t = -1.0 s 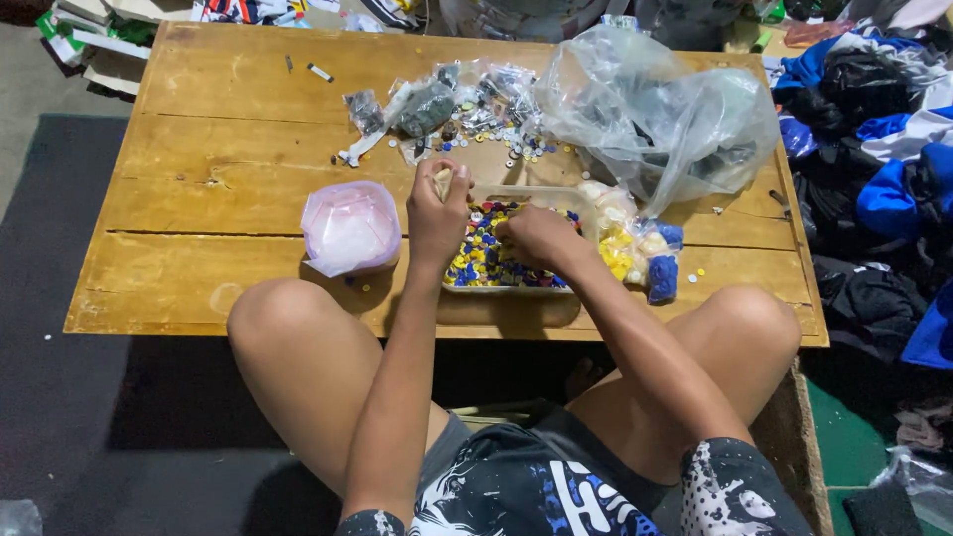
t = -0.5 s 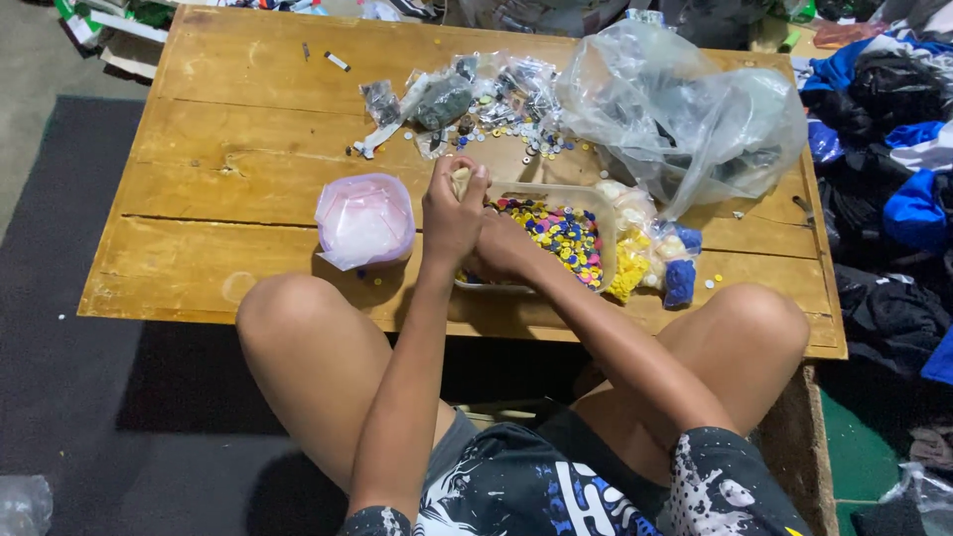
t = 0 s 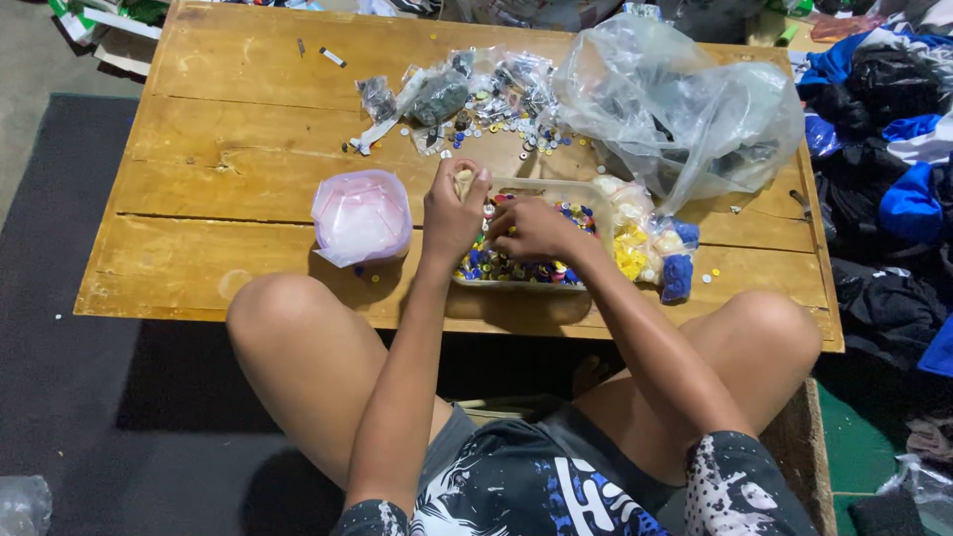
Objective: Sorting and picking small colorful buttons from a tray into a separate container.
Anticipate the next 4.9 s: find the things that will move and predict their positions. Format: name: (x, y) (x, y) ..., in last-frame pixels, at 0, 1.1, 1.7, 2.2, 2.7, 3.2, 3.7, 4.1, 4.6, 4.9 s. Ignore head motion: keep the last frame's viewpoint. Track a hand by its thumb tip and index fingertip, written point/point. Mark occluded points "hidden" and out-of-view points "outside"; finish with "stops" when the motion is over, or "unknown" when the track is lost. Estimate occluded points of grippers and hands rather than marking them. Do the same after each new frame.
small clear bag of cream buttons: (463, 182) (509, 204) (492, 198) (488, 205) (478, 203) (503, 218) (518, 218) (512, 220) (502, 226) (504, 225)
left hand: (484, 172)/(478, 177) (530, 206)/(526, 204) (516, 204)/(507, 173) (512, 205)/(504, 194) (505, 201)/(495, 196) (527, 228)/(510, 206) (526, 239)/(529, 224) (527, 238)/(534, 211) (516, 244)/(516, 219) (520, 241)/(516, 210)
right hand: (492, 242)/(484, 246) (554, 190)/(547, 185) (520, 251)/(519, 236) (559, 224)/(546, 217) (521, 255)/(511, 246) (542, 205)/(534, 195) (534, 204)/(525, 198) (525, 217)/(515, 208) (524, 226)/(511, 217) (523, 225)/(512, 210)

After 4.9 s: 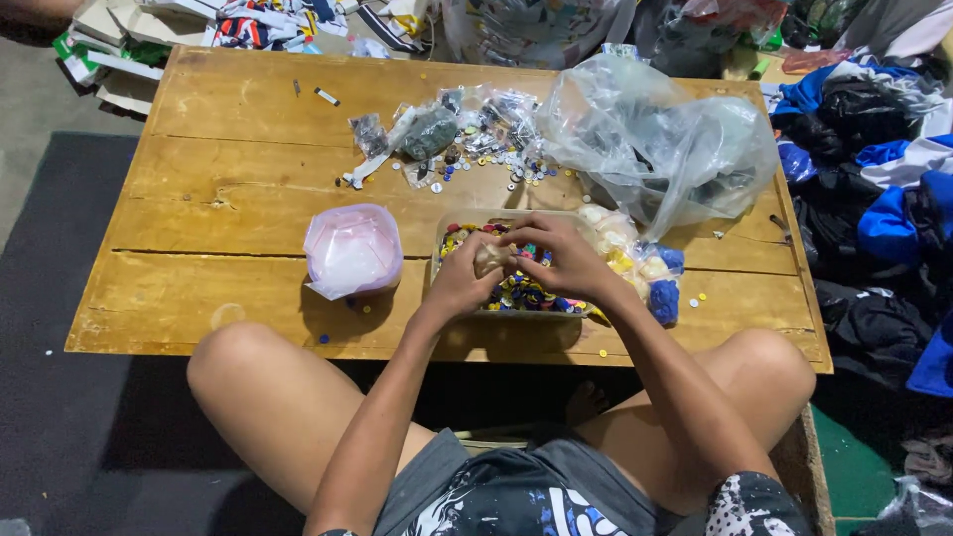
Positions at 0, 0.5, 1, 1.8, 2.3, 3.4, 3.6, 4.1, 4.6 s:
small clear bag of cream buttons: (491, 258) (467, 240) (442, 227) (440, 224) (477, 239) (497, 261) (504, 272) stops
left hand: (508, 272)/(503, 242) (495, 239)/(483, 229) (458, 217)/(462, 213) (469, 219)/(453, 213) (500, 238)/(491, 230) (513, 272)/(520, 248) (509, 253)/(521, 245) stops
right hand: (509, 258)/(498, 244) (522, 253)/(517, 244) (483, 263)/(477, 254) (475, 254)/(468, 243) (507, 241)/(504, 228) (509, 259)/(508, 251) (517, 252)/(518, 250) (513, 255)/(514, 246) (510, 257)/(506, 245)

